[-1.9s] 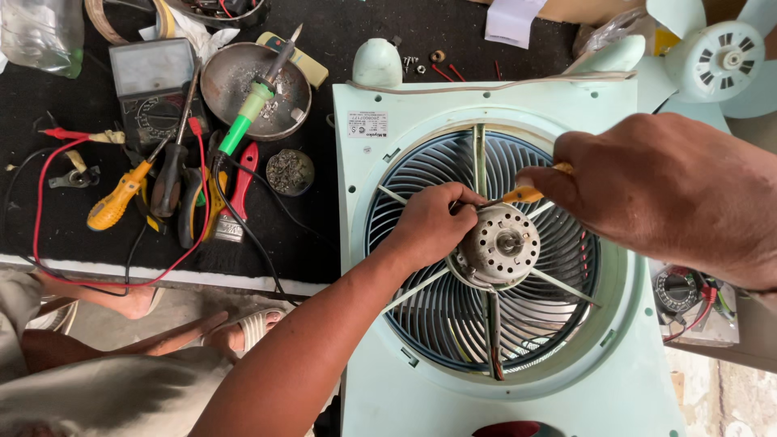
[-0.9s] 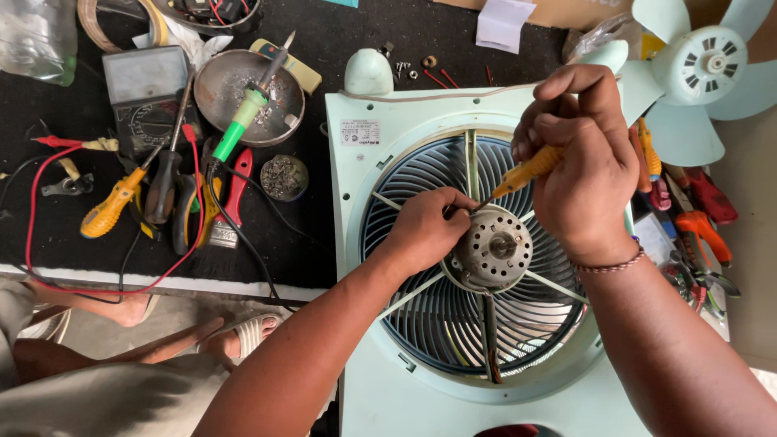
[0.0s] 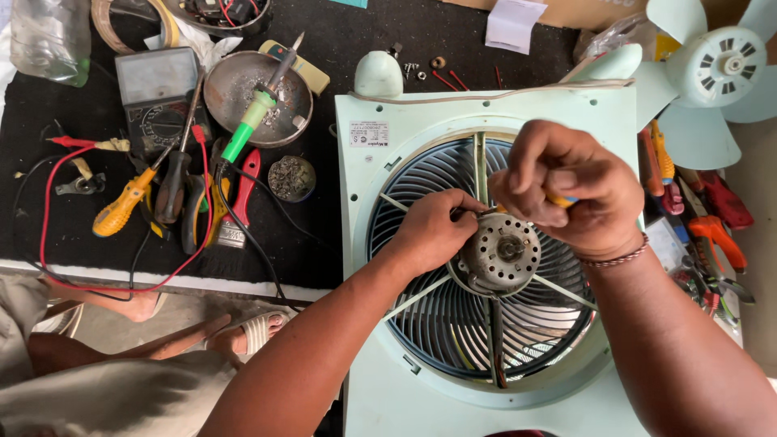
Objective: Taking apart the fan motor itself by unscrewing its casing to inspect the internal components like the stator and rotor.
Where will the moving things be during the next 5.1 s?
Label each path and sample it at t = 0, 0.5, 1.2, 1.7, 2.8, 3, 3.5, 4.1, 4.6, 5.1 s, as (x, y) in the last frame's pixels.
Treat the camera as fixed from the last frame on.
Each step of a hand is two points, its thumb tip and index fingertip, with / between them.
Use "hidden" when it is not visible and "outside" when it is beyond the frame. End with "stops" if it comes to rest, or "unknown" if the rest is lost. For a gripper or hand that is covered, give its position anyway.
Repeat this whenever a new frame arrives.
short yellow-handled screwdriver: (540, 198) hidden (749, 257) (683, 248) stops
long yellow screwdriver with blue cap: hidden hidden hidden hidden outside outside (618, 210) (599, 204) (593, 216) (566, 232)
mint-green fan housing with metal motor: (492, 254) (492, 254) (497, 260) (498, 261) (502, 263) stops
left hand: (472, 216)/(486, 215) (472, 215)/(485, 212) (480, 217)/(496, 209) (489, 212)/(497, 208) (517, 260)/(503, 227) (517, 270)/(506, 229) (519, 277)/(506, 235) stops
right hand: (557, 188)/(528, 187) (557, 181)/(520, 160) (716, 197)/(735, 172) (652, 179)/(648, 167) outside outside (611, 212)/(679, 172) (593, 208)/(652, 168) (588, 223)/(642, 186) (604, 211)/(565, 170)

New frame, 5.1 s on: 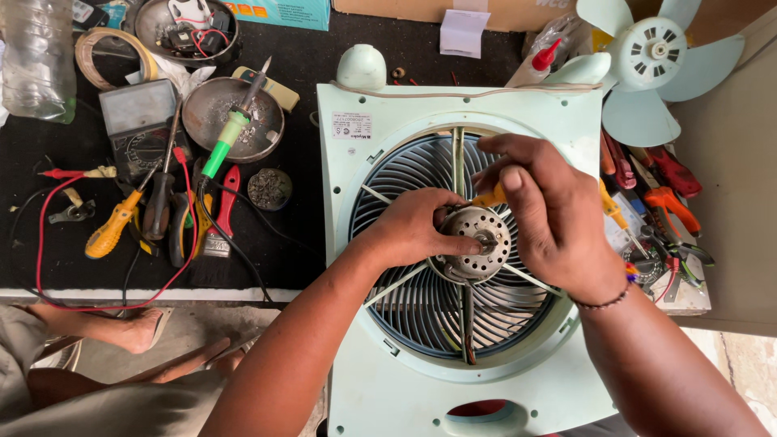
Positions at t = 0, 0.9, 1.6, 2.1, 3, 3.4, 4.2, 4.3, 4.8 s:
long yellow screwdriver with blue cap: (492, 197) (495, 186) hidden hidden hidden (514, 180) (515, 190) (506, 173) (505, 178)
left hand: (480, 251)/(465, 221) (484, 239)/(465, 197) (478, 246)/(470, 211) (475, 249)/(468, 211) (477, 247)/(469, 212) (476, 247)/(468, 212) (474, 247)/(466, 210) (475, 246)/(465, 207) (474, 247)/(466, 213)
right hand: (514, 173)/(488, 146) (511, 161)/(492, 147) (522, 211)/(487, 197) (522, 208)/(489, 189) (515, 186)/(495, 169) (533, 150)/(525, 130) (521, 170)/(510, 143) (519, 138)/(515, 149) (532, 153)/(527, 138)

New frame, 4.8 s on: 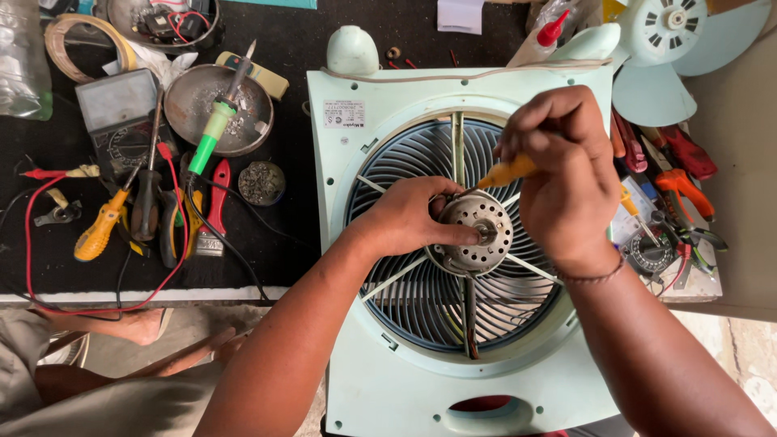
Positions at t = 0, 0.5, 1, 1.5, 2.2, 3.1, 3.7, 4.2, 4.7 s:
long yellow screwdriver with blue cap: (506, 172) (497, 159) (493, 159) (489, 178) (507, 178) (501, 167) (511, 220) (503, 157) (507, 169)
left hand: (474, 243)/(466, 205) (475, 240)/(468, 205) (474, 239)/(465, 206) (476, 238)/(467, 207) (479, 238)/(467, 206) (484, 240)/(448, 225) (482, 237)/(436, 219) (483, 240)/(460, 218) (482, 239)/(458, 219)
right hand: (536, 145)/(530, 128) (505, 129)/(495, 98) (520, 123)/(500, 107) (490, 156)/(526, 147) (486, 178)/(505, 143) (523, 160)/(510, 147) (491, 213)/(444, 186) (472, 155)/(510, 96) (488, 174)/(491, 133)

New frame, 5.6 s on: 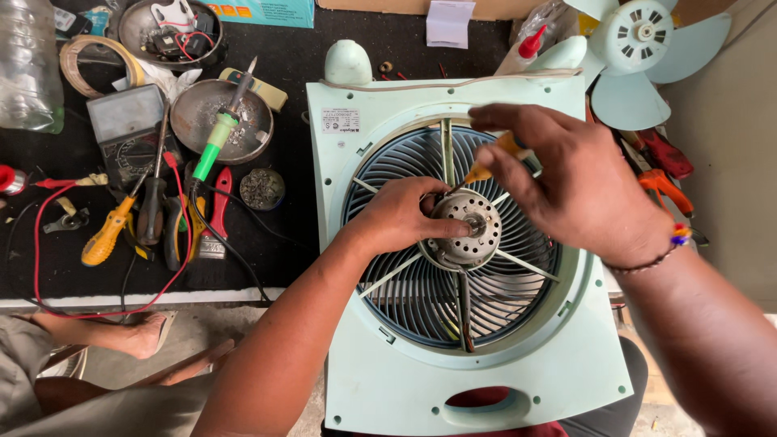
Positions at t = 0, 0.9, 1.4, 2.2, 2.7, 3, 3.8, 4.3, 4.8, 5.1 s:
long yellow screwdriver with blue cap: (486, 165) (479, 165) (481, 169) (483, 167) (485, 158) (479, 162) (478, 165) (477, 166) stops
right hand: (485, 156)/(481, 115) (466, 145)/(519, 142) (484, 185)/(463, 186) (474, 159)/(520, 152) (473, 168)/(488, 129) (484, 170)/(470, 143) (476, 151)/(510, 146) (477, 172)/(488, 152) (481, 156)/(492, 171) (494, 152)/(513, 164)

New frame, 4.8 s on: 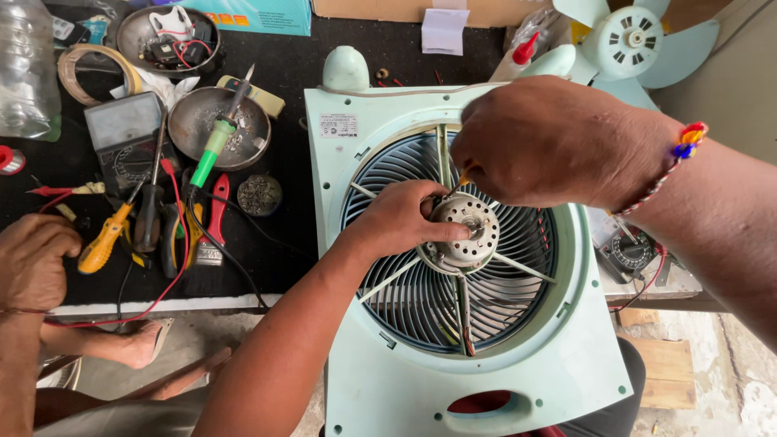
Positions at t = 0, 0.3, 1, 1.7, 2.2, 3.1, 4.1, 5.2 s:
long yellow screwdriver with blue cap: (467, 177) (471, 176) (473, 173) (552, 143) (510, 206) stops
left hand: (467, 235)/(451, 208) (465, 236)/(452, 211) (466, 236)/(451, 213) (467, 236)/(449, 213) (447, 190)/(458, 180) (453, 182)/(446, 196) (458, 176)/(455, 191) (465, 175)/(457, 192)
right hand: (479, 162)/(490, 177) (492, 158)/(511, 170) (479, 168)/(467, 184) (513, 152)/(531, 120) (454, 267)/(497, 200) stops

